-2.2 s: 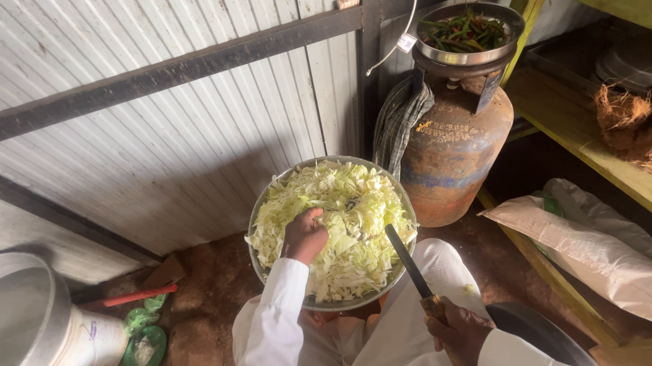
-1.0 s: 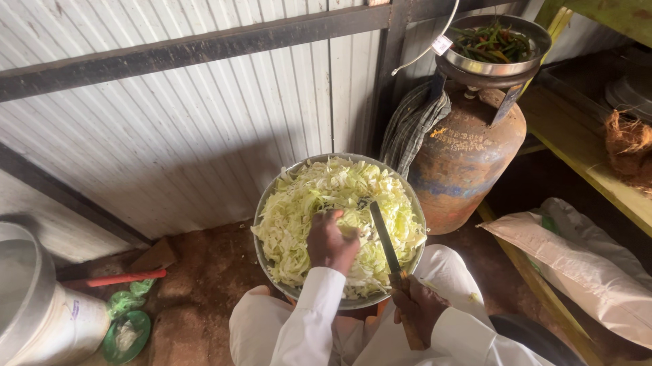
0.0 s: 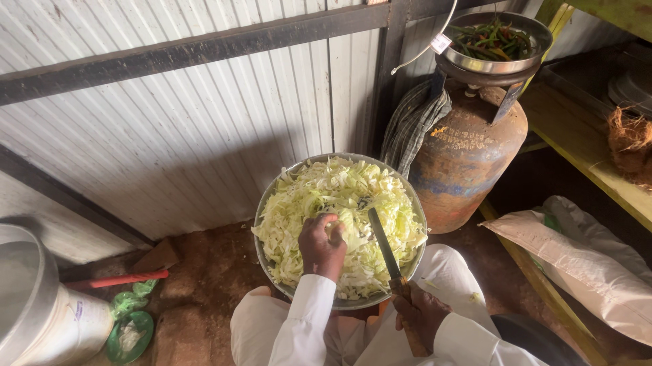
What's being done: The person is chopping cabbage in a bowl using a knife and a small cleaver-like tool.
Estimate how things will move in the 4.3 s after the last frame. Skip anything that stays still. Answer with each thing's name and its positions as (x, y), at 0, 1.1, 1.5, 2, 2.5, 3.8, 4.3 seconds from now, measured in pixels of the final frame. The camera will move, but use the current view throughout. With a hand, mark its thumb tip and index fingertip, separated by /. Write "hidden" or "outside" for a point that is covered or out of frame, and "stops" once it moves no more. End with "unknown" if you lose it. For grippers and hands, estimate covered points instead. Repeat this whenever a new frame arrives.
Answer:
long knife with wooden handle: (395, 274) (396, 276) (398, 277) (399, 279) (395, 279) (361, 247) (374, 274)
left hand: (339, 225)/(335, 217) (320, 230)/(323, 219) (337, 243)/(333, 208) (350, 228)/(330, 211) (331, 238)/(337, 214) stops
right hand: (395, 297)/(395, 294) (396, 298)/(396, 296) (398, 300)/(397, 297) (400, 302)/(400, 299) (396, 303)/(394, 296) (360, 273)/(364, 265) (378, 306)/(380, 297)

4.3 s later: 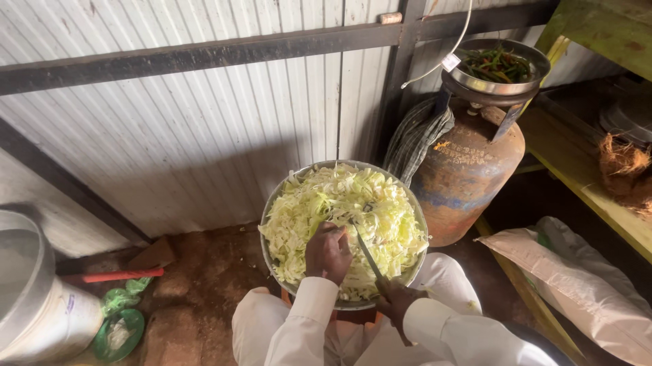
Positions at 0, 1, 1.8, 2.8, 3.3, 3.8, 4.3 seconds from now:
long knife with wooden handle: (379, 277) (369, 256) (360, 248) (388, 279) (395, 279) (399, 285) (393, 286)
handful of cabbage leaves: (346, 235) (341, 233) (339, 231) (339, 232) (329, 235) (335, 232) (330, 227)
left hand: (344, 235)/(344, 228) (340, 233)/(342, 229) (338, 234)/(341, 233) (334, 235)/(338, 231) (315, 241)/(323, 221) (325, 233)/(327, 226) (325, 224)/(322, 218)
right hand: (382, 307)/(384, 299) (368, 277)/(375, 276) (362, 267)/(363, 265) (393, 302)/(393, 293) (397, 303)/(401, 303) (403, 311)/(406, 306) (396, 313)/(400, 312)

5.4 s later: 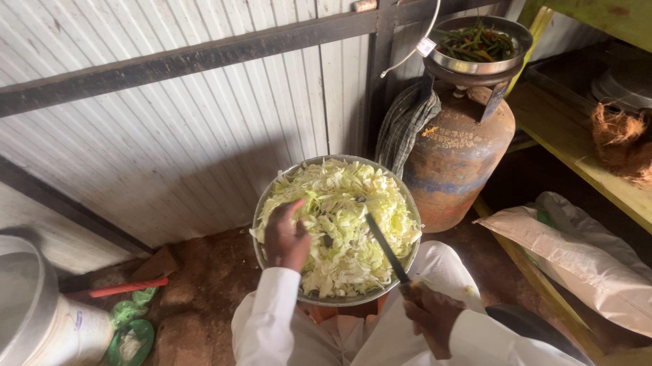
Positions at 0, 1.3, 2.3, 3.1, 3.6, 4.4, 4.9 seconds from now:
long knife with wooden handle: (403, 279) (461, 275) (457, 281) (456, 283) (456, 283) (428, 281) (375, 261)
handful of cabbage leaves: (308, 211) (345, 187) (329, 197) (364, 221) (342, 218) (339, 225) (341, 227)
left hand: (299, 219)/(301, 199) (356, 194)/(350, 180) (332, 204)/(332, 185) (365, 240)/(373, 221) (345, 221)/(346, 201) (327, 232)/(333, 208) (334, 235)/(337, 215)
right hand: (408, 305)/(411, 303) (459, 302)/(461, 307) (456, 306)/(460, 313) (457, 310)/(459, 311) (455, 306)/(459, 306) (430, 308)/(429, 298) (376, 282)/(377, 281)

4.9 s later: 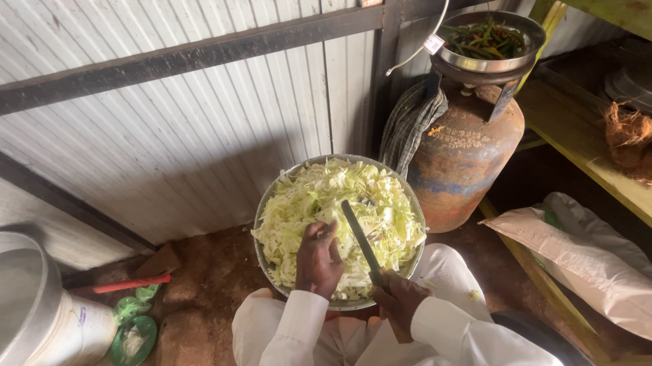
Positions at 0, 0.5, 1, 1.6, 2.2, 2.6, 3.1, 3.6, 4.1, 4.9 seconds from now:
long knife with wooden handle: (374, 267) (360, 261) (355, 260) (357, 258) (350, 246) (366, 270) (403, 272) (422, 272) (404, 285) (384, 279)
handful of cabbage leaves: (339, 232) (337, 239) (336, 241) (338, 240) (332, 237) (331, 235) (343, 225) (366, 230) (355, 237) (347, 233)
left hand: (332, 241)/(335, 220) (332, 236)/(335, 224) (331, 239)/(333, 229) (332, 241)/(335, 230) (329, 244)/(331, 239) (322, 238)/(326, 233) (342, 230)/(343, 221) (360, 235)/(362, 222) (351, 245)/(355, 233) (346, 239)/(348, 235)
right hand: (375, 289)/(376, 287) (360, 282)/(362, 281) (370, 266)/(356, 277) (365, 272)/(363, 281) (356, 273)/(359, 266) (373, 301)/(379, 296) (407, 297)/(413, 296) (424, 302)/(428, 302) (407, 316)/(410, 316) (383, 303)/(391, 301)

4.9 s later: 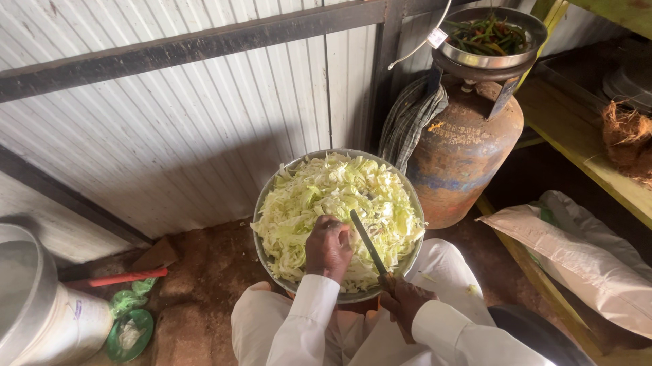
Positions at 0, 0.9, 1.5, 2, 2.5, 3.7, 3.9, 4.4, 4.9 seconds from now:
long knife with wooden handle: (382, 271) (389, 266) (384, 271) (383, 269) (380, 264) (383, 274) (380, 272) (371, 254) (380, 261)
left hand: (344, 231)/(347, 227) (358, 239)/(349, 228) (356, 238)/(352, 230) (355, 238)/(353, 234) (350, 238)/(352, 233) (348, 237)/(348, 234) stops
right hand: (381, 294)/(389, 292) (387, 291)/(392, 290) (382, 295)/(386, 292) (379, 294)/(387, 294) (379, 287)/(384, 280) (383, 299)/(393, 298) (380, 299)/(390, 298) (374, 279)/(376, 266) (386, 288)/(384, 278)

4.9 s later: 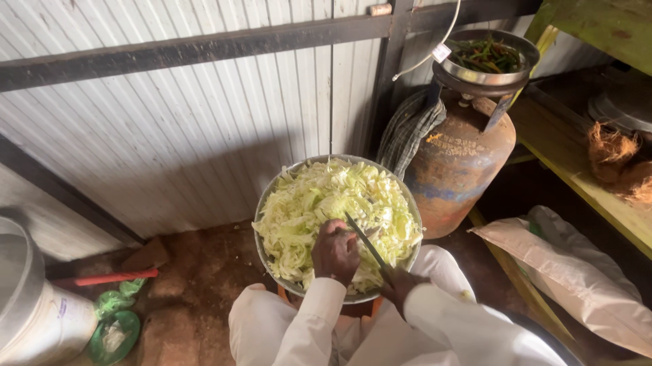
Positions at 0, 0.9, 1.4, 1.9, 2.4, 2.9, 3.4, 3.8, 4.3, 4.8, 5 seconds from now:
long knife with wooden handle: (382, 264) (370, 247) (383, 257) (379, 256) (386, 264) (375, 257) (386, 262) (379, 263) (379, 263) (371, 252) (383, 264)
right hand: (387, 291)/(385, 282) (374, 267)/(384, 260) (389, 278)/(395, 280) (382, 277)/(387, 274) (387, 286)/(388, 276) (378, 280)/(380, 276) (387, 281)/(391, 281) (381, 287)/(385, 285) (380, 289)/(386, 289) (376, 275)/(376, 265) (390, 284)/(391, 280)

